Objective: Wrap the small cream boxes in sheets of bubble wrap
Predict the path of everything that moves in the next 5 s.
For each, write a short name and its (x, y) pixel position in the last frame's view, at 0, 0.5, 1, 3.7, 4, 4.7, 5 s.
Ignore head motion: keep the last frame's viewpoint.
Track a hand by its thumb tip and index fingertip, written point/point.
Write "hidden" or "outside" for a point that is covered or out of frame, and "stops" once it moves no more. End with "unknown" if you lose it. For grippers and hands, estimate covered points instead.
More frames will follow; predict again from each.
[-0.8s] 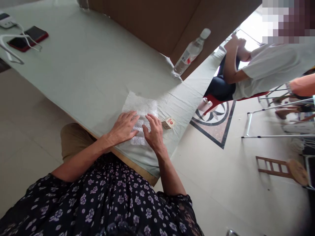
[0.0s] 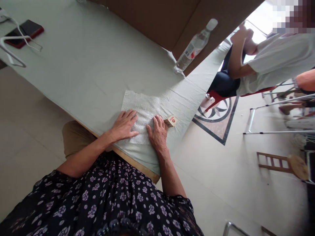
small cream box with red logo: (171, 121) (170, 122) (174, 123) (148, 126) stops
left hand: (136, 132)/(138, 118) (135, 131)/(138, 120) (140, 141)/(145, 129) (134, 139)/(138, 126) (135, 138)/(139, 124) stops
right hand: (147, 125)/(151, 118) (168, 128)/(169, 122) (170, 124)/(177, 117) unknown

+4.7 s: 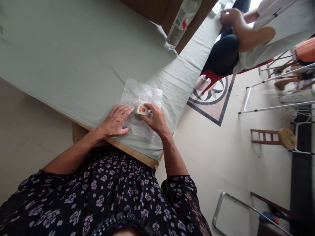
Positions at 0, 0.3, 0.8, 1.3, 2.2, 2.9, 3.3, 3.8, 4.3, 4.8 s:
sheet of clear bubble wrap: (140, 109) (140, 109) (140, 109) (142, 106) (143, 103) (144, 104) (143, 104) (141, 104) (142, 103) (146, 102)
left hand: (128, 127)/(134, 109) (128, 128)/(134, 110) (123, 129)/(130, 125) (136, 127)/(138, 114) (141, 112)/(137, 114) (140, 112)/(137, 111) (132, 109)/(131, 105) (128, 109)/(121, 105) (128, 109)/(122, 102) (134, 109)/(131, 109)
right hand: (142, 114)/(141, 106) (141, 116)/(142, 108) (140, 139)/(142, 127) (144, 120)/(143, 123) (144, 112)/(145, 114) (142, 121)/(140, 113) (140, 121)/(138, 113) (140, 119)/(137, 114) stops

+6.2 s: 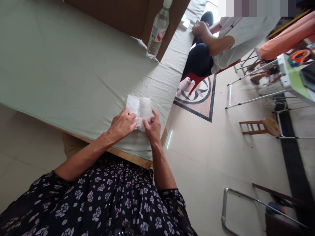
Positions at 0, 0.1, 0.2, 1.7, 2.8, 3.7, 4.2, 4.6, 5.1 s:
sheet of clear bubble wrap: (139, 112) (139, 112) (138, 112) (135, 111) (136, 109) (135, 112) (134, 119) (133, 126) (132, 125)
left hand: (134, 122)/(134, 119) (135, 122)/(134, 120) (135, 122)/(134, 119) (135, 122)/(137, 110) (135, 122)/(134, 121) (136, 122)/(135, 117) (135, 121)/(129, 108) (129, 126)/(132, 119) (132, 125)/(133, 122)
right hand: (144, 120)/(150, 110) (143, 118)/(149, 110) (142, 117)/(148, 110) (142, 118)/(142, 106) (135, 104)/(139, 108) (133, 105)/(131, 109) (136, 119)/(130, 117) (136, 130)/(130, 120) (134, 121)/(133, 124)

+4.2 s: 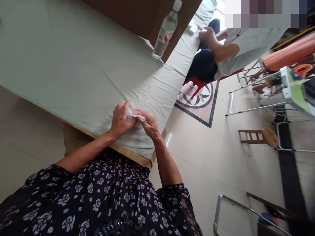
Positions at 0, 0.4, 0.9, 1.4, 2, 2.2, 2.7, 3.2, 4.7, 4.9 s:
small cream box with red logo: hidden hidden (131, 125) (129, 124) (132, 132) (131, 129) (127, 122) (134, 123) (131, 115) (131, 116)
sheet of clear bubble wrap: (135, 117) (133, 123) (132, 122) (129, 123) (132, 129) (131, 127) (127, 122) (134, 122) (131, 115) (131, 116)
left hand: (135, 118)/(131, 105) (129, 123)/(132, 116) (133, 122)/(133, 119) (133, 127)/(133, 118) (134, 131)/(137, 125) (133, 127)/(135, 123) (129, 114)/(129, 119) (133, 115)/(135, 116) (127, 121)/(128, 101) (125, 119)/(124, 100)
right hand: (137, 116)/(131, 114) (136, 128)/(131, 117) (135, 118)/(133, 121) (132, 125)/(132, 119) (136, 112)/(133, 118) (133, 113)/(133, 115) (130, 119)/(126, 118) (136, 130)/(144, 105) (130, 122)/(137, 106) (138, 119)/(142, 106)

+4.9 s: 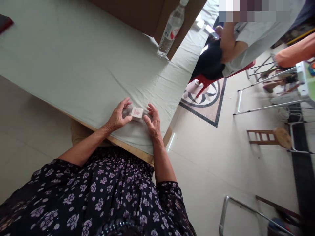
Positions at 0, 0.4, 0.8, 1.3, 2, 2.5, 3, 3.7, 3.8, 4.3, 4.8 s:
sheet of clear bubble wrap: (137, 114) (137, 114) (137, 114) (137, 114) (137, 114) (137, 114) (137, 114) (136, 112) (137, 112) (136, 114) (139, 108)
left hand: (130, 117)/(130, 98) (129, 115)/(129, 98) (130, 113)/(131, 99) (131, 112)/(132, 100) (130, 112)/(132, 100) (131, 113)/(133, 100) (132, 114)/(134, 102) (133, 114)/(135, 104) (133, 114)/(135, 105) (136, 117)/(134, 102) (137, 120)/(136, 101)
right hand: (143, 116)/(148, 104) (150, 111)/(149, 105) (149, 110)/(148, 105) (148, 110)/(148, 106) (148, 110)/(147, 106) (148, 110)/(148, 106) (148, 111)/(148, 107) (139, 111)/(138, 113) (138, 110)/(138, 113) (142, 100)/(140, 102) (144, 81)/(144, 85)

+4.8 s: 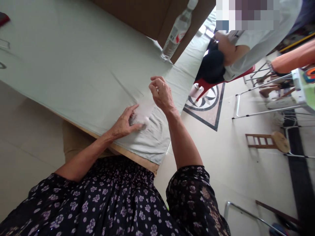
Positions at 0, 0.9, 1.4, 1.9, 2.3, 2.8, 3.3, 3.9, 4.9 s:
small cream box with red logo: hidden hidden (142, 121) (142, 121) (142, 121) (159, 112) (163, 113) (168, 114) (153, 114)
sheet of clear bubble wrap: (143, 112) (144, 113) (143, 110) (142, 112) (140, 118) stops
left hand: (141, 125)/(140, 105) (141, 121)/(138, 115) (120, 108)/(120, 108) (139, 110)/(137, 108) (129, 126)/(126, 124) (131, 134)/(130, 115) (131, 134)/(132, 116) (136, 129)/(138, 114) (133, 134)/(134, 112)
right hand: (149, 84)/(148, 88) (151, 113)/(151, 118) (162, 113)/(163, 109) (150, 118)/(147, 117) (144, 140)/(144, 141) (156, 116)/(161, 107) (155, 120)/(159, 110) (138, 132)/(141, 122) (151, 120)/(155, 109)

